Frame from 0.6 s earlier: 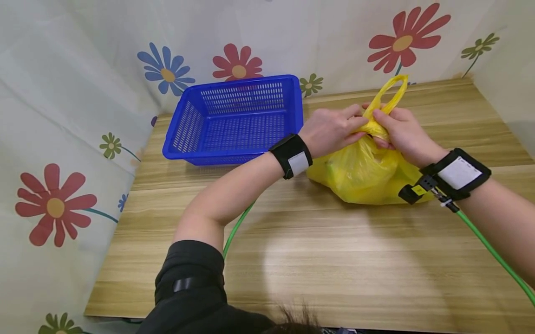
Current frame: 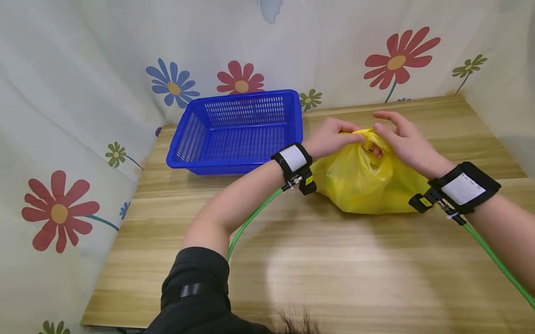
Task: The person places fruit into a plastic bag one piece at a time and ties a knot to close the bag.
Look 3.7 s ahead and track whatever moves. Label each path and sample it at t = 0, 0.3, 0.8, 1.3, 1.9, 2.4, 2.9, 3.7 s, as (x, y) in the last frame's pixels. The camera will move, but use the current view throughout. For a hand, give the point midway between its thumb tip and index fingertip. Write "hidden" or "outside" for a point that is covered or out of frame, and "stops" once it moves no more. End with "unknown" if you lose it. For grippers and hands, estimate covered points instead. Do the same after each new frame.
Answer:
left hand: (366, 140) (362, 139) (361, 137) (358, 140) (357, 136) (357, 140) (346, 140) unknown
right hand: (375, 121) (387, 124) (371, 156) (372, 145) (378, 137) (385, 129) (386, 139) unknown

